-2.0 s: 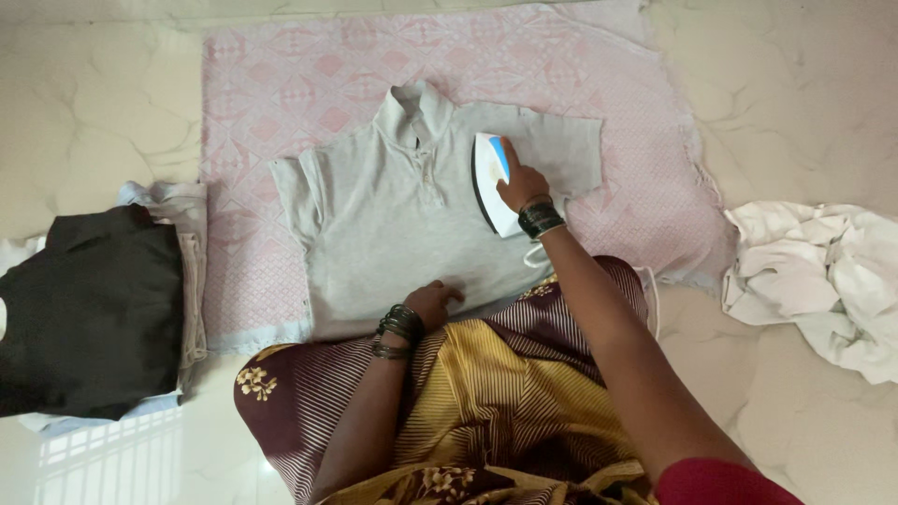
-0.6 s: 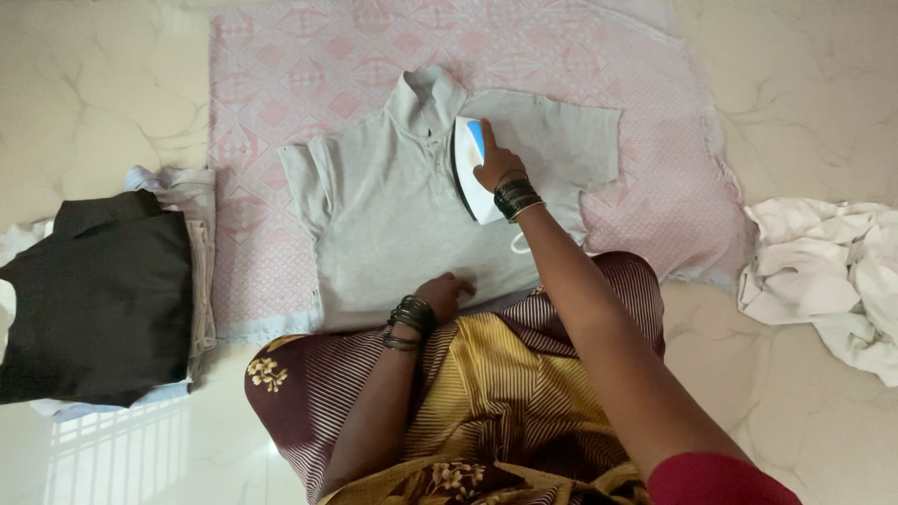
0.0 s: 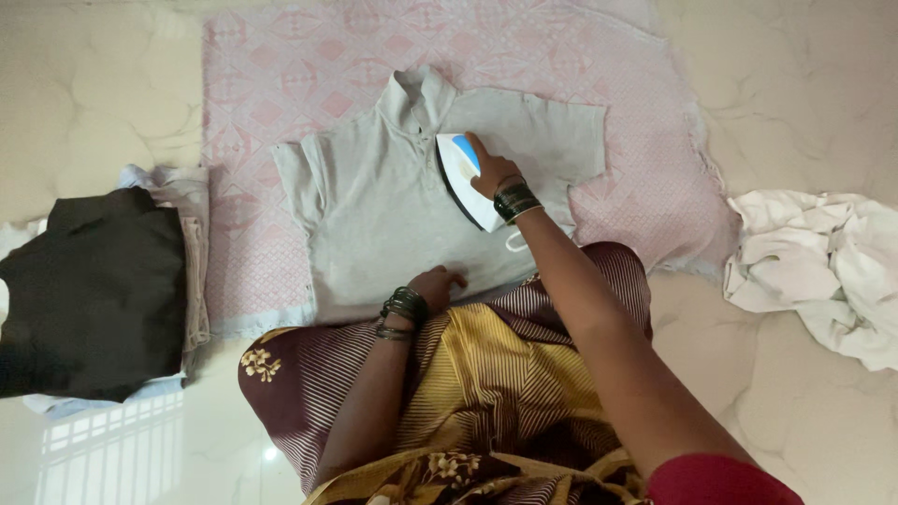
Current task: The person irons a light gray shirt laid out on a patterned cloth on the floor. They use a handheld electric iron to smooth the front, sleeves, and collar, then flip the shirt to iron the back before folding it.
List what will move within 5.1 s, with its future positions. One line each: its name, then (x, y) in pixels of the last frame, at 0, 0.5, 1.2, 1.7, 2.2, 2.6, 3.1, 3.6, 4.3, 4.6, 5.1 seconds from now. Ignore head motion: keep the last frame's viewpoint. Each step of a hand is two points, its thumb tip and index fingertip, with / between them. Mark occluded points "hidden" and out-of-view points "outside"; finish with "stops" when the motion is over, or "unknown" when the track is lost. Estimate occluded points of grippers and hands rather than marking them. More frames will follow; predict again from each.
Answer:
white and blue electric iron: (466, 180) (479, 225) (443, 235) (403, 207) (396, 194) (396, 202) (388, 181) (383, 162) (388, 209) (390, 208) (378, 179)
left hand: (443, 299)/(462, 284) (442, 295)/(460, 284) (450, 295)/(450, 293) (415, 279)/(415, 280) (304, 221)/(285, 224) (311, 218)/(308, 194) (281, 211)/(283, 210) (277, 219)/(271, 213) (325, 160)/(310, 129) (311, 158)/(304, 151) (319, 197)/(309, 189)
right hand: (478, 180)/(473, 129) (495, 228)/(479, 178) (445, 236)/(424, 200) (396, 202)/(394, 163) (388, 187)/(386, 150) (399, 194)/(387, 156) (391, 174)/(380, 134) (384, 154)/(371, 112) (391, 206)/(377, 166) (395, 208)/(380, 168) (381, 175)/(368, 135)

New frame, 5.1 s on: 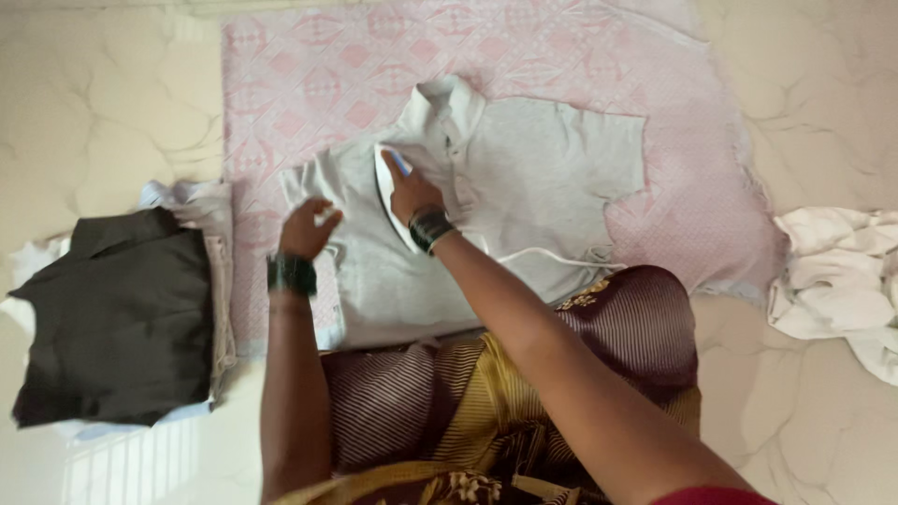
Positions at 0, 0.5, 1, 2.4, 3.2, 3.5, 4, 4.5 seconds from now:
white and blue electric iron: (397, 195) (383, 187) (365, 199) (475, 194) (486, 234) (493, 231) (483, 199) (494, 186)
left hand: (337, 214)/(326, 204) (352, 267)/(336, 246) (353, 270)/(342, 243) (341, 279)/(325, 243) (350, 278)/(318, 244) (342, 281)/(318, 248) (331, 282)/(315, 245) (331, 285)/(316, 245)
right hand: (400, 190)/(387, 150) (388, 179)/(372, 136) (369, 187)/(347, 151) (485, 181)/(492, 153) (500, 219)/(501, 200) (501, 223)/(502, 183) (488, 193)/(492, 151) (496, 177)/(503, 136)

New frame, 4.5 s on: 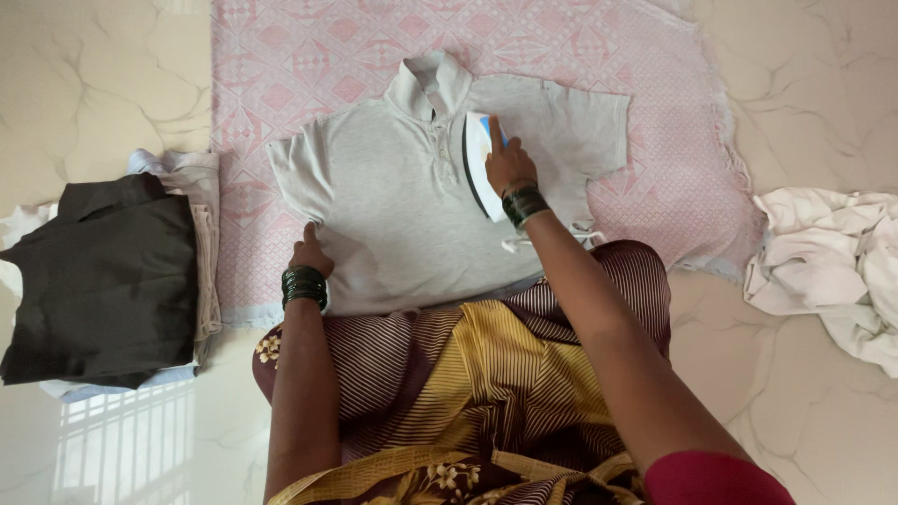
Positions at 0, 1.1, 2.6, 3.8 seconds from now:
white and blue electric iron: (484, 164) (521, 171) (715, 204) (715, 204)
light gray polo shirt: (446, 194) (446, 194) (457, 200) (401, 225)
left hand: (321, 262)/(308, 222) (323, 257)/(311, 225) (336, 246)/(316, 227) (358, 217)/(362, 217)
right hand: (488, 158)/(496, 116) (526, 161)/(541, 121) (579, 163)/(593, 162) (503, 214)/(505, 203)

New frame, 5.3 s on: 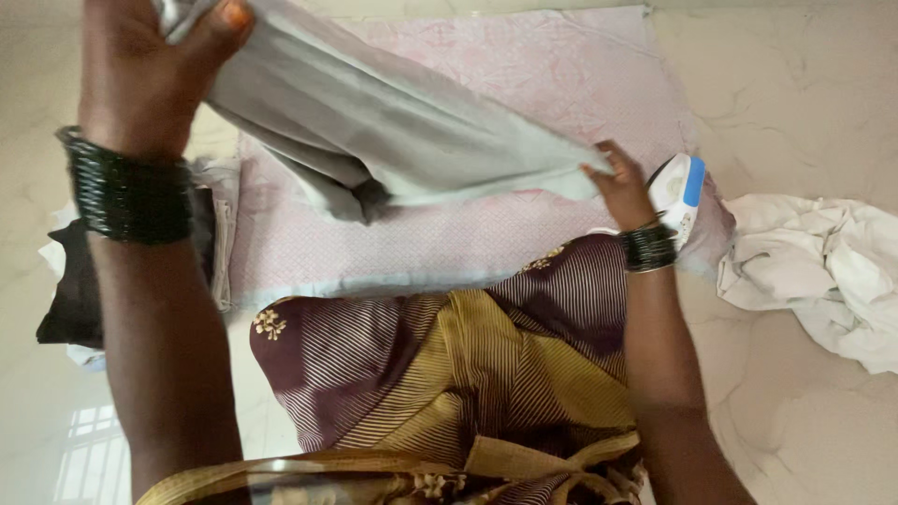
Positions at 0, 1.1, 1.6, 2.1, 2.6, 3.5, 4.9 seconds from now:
light gray polo shirt: (379, 126) (400, 42) (416, 155) (418, 143) (439, 196) (420, 24) (422, 151)
left hand: (244, 12)/outside (205, 61)/(199, 41) (324, 238)/(338, 233) (314, 226)/(309, 229) (283, 241)/(272, 200) (234, 62)/(239, 34) (322, 248)/(314, 253)
right hand: (585, 170)/(587, 156) (641, 22)/(651, 9) (542, 224)/(537, 219) (566, 198)/(556, 180) (674, 182)/(662, 159) unknown

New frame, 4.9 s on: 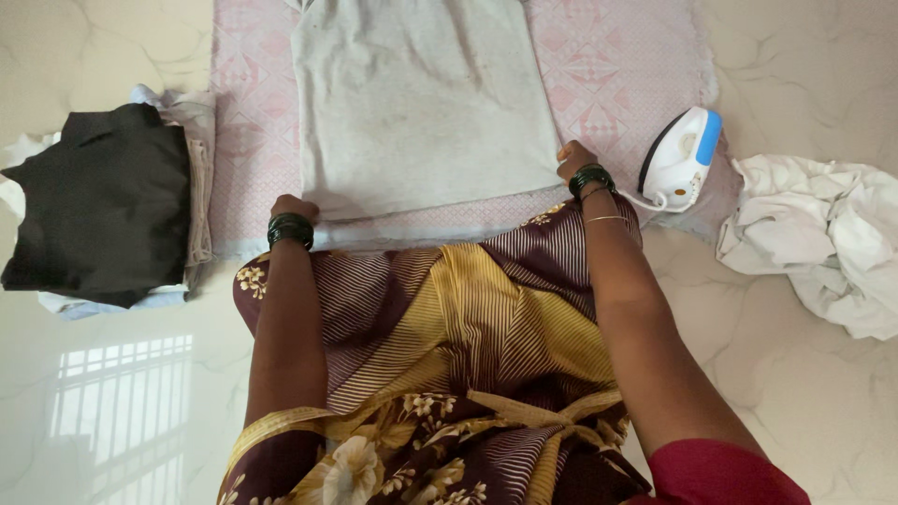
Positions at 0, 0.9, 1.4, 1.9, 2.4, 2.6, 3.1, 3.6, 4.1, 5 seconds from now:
white and blue electric iron: (681, 159) (676, 158) (669, 157) (475, 173) (451, 163) (479, 141) (502, 153) (489, 87) (517, 116) (392, 149)
left hand: (309, 208)/(300, 212) (309, 216)/(299, 217) (309, 217)/(293, 212) (305, 210)/(285, 200) (383, 217)/(373, 184) (386, 218)/(375, 184) (391, 220)/(374, 179) (396, 230)/(377, 181) (393, 231)/(374, 180) (303, 233)/(284, 237)
right hand: (563, 168)/(562, 158) (681, 163)/(726, 148) (672, 145)/(704, 128) (491, 173)/(500, 151) (466, 165)/(485, 153) (496, 143)/(518, 132) (518, 155)/(540, 142) (504, 96)/(528, 86) (531, 120)/(554, 114) (419, 149)/(430, 129)

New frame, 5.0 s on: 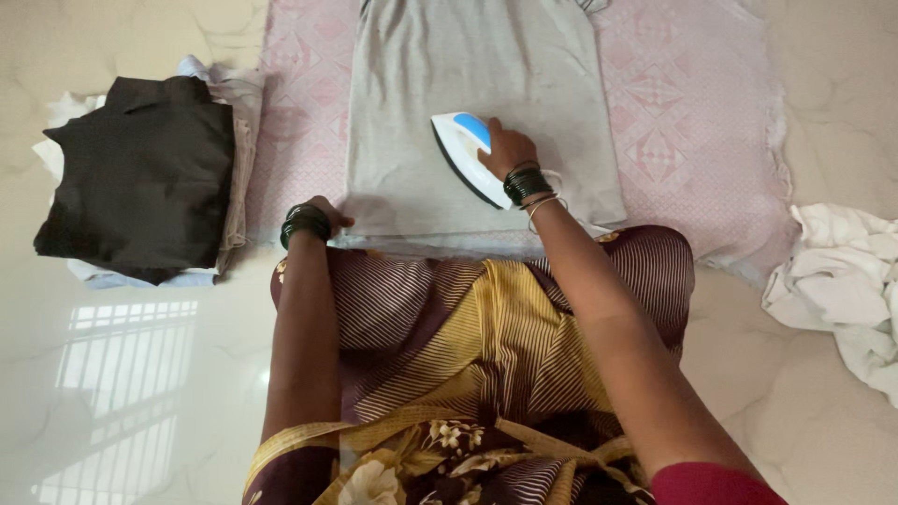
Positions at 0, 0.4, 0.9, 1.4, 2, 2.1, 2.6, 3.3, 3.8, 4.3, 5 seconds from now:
white and blue electric iron: (470, 157) (399, 191) (410, 226) (449, 221) (443, 140) (445, 126) (387, 153) (520, 118) (656, 144) (676, 151) (676, 151)
left hand: (350, 223)/(330, 224) (350, 228)/(338, 232) (346, 215)/(333, 215) (356, 218)/(361, 205) (358, 216)/(354, 210) (359, 216)/(355, 211) (360, 226)/(356, 218) (354, 216)/(351, 214) (347, 214)/(344, 212) (355, 178)/(337, 176) (338, 204)/(340, 193)
right hand: (481, 150)/(495, 131) (407, 187)/(413, 166) (426, 229)/(419, 204) (459, 220)/(470, 201) (449, 134)/(466, 113) (449, 117)/(460, 91) (398, 142)/(382, 106) (540, 108)/(535, 67) (669, 138)/(693, 96) (611, 162)/(627, 132) (615, 200)/(618, 201)

